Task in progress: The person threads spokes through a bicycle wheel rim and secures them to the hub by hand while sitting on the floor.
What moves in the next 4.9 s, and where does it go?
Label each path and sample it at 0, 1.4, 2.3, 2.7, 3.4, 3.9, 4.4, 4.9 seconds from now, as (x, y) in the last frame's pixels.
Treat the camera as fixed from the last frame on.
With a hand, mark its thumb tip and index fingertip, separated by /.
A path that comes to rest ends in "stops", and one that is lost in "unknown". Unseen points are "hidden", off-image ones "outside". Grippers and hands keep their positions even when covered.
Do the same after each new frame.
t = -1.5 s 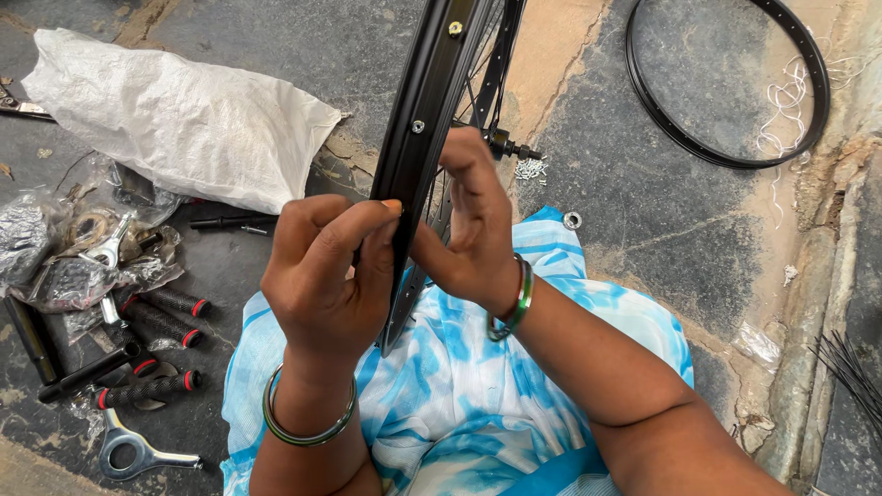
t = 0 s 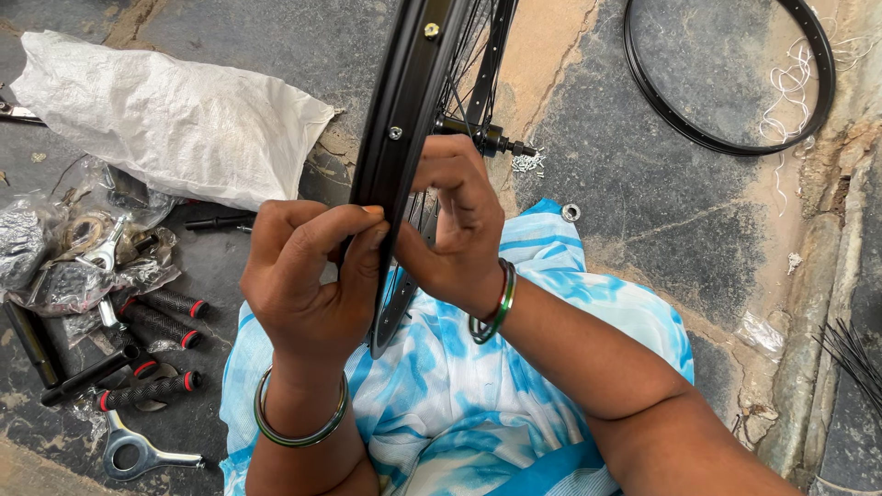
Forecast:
black spoked bicycle wheel: (434, 135) (420, 131) (424, 116) (429, 108) (449, 117) (456, 117) (455, 122) (463, 119)
left hand: (383, 220)/(368, 207) (376, 235)/(305, 135) (336, 222)/(260, 124) (293, 204)/(235, 123) (351, 187)/(393, 153) (401, 186)/(391, 182) (407, 194)/(389, 191) (425, 194)/(401, 186)
right hand: (385, 217)/(400, 193) (378, 106)/(387, 94) (426, 239)/(425, 202) (448, 233)/(454, 192) (454, 231)/(435, 187) (419, 253)/(429, 167) (415, 186)/(424, 172) (464, 154)/(460, 149)

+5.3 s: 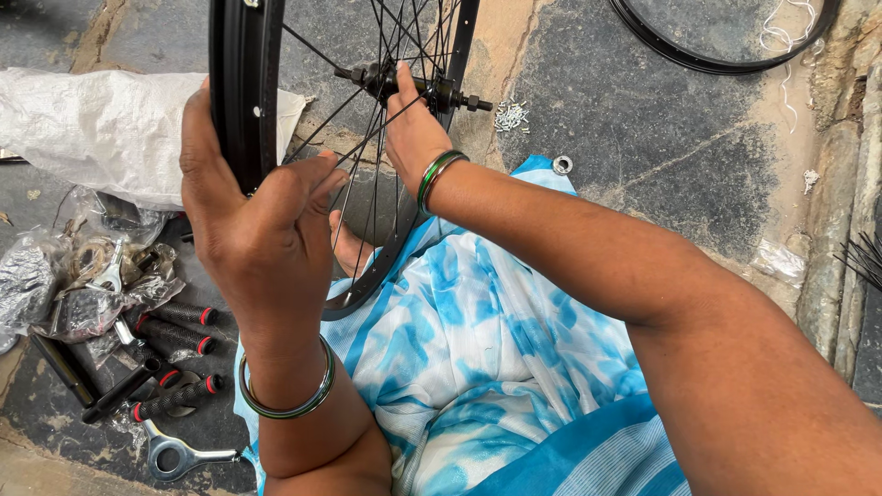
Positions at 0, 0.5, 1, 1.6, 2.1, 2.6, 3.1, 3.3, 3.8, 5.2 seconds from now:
black spoked bicycle wheel: (383, 83) (367, 86) (367, 80) (385, 83) (385, 84) (371, 100) (361, 152) (359, 154) (354, 141) (344, 113)
left hand: (351, 168)/(325, 167) (349, 163)/(320, 163) (343, 164)/(319, 159) (330, 157)/(305, 158) (315, 156)/(297, 154) (281, 155)/(270, 149) (291, 149)/(276, 142) (291, 146)/(278, 145) (320, 147)/(295, 149) (328, 157)/(318, 165)
right hand: (411, 154)/(416, 128) (412, 141)/(422, 138) (420, 164)/(428, 166) (461, 203)/(446, 193) (479, 216)/(476, 195) (493, 240)/(474, 225) (516, 233)/(499, 222) (517, 228)/(500, 219) (565, 125)/(553, 121) (452, 113)/(486, 53)

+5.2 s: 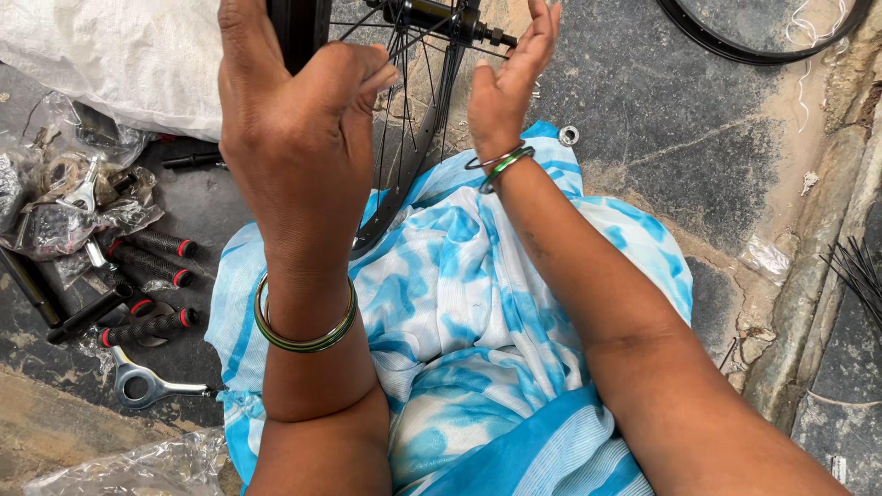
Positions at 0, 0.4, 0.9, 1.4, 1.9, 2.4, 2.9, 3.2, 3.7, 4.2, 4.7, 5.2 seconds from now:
black spoked bicycle wheel: (400, 19) (395, 12) (396, 17) (401, 17) (402, 17) (402, 20) (433, 13) (473, 15) (473, 141) (492, 185) (384, 76) (362, 101)
left hand: (375, 69)/(363, 76) (371, 62)/(356, 71) (374, 65)/(361, 74) (375, 57)/(356, 68) (379, 58)/(357, 69) (379, 70)/(360, 72) (403, 74)/(394, 86) (375, 92)/(372, 80) (566, 106)/(567, 102) (631, 120)/(620, 124) (411, 5)/(399, 20) (237, 9)/(221, 49)
right hand: (487, 64)/outside (490, 91)/(538, 34) (461, 104)/(492, 37) (465, 109)/(489, 36) (453, 116)/(484, 35) (421, 128)/(426, 60) (414, 49)/(412, 55) (419, 81)/(415, 63) (556, 290)/(543, 275) (673, 351)/(678, 345) (675, 351)/(679, 355) (716, 338)/(717, 340)

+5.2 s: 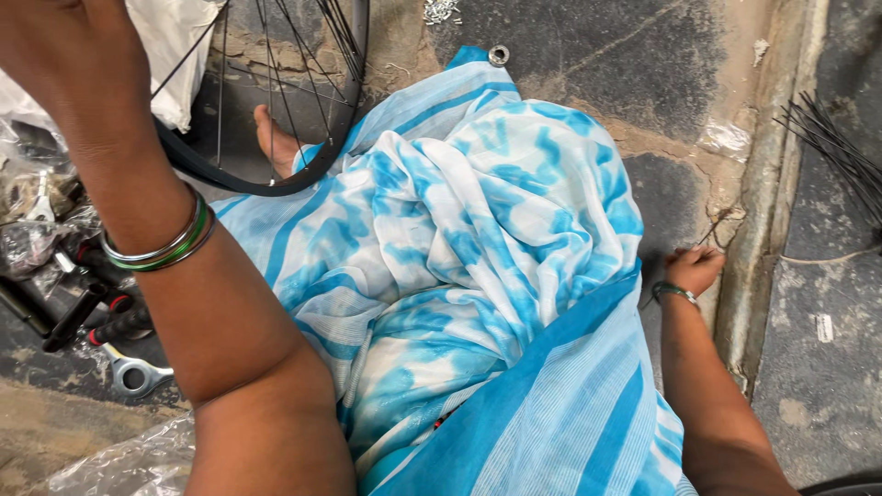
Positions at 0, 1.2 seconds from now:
black spoked bicycle wheel: (262, 55) outside
single black spoke: (700, 244) outside
left hand: outside/(94, 25) outside
right hand: (700, 238)/(702, 240) outside

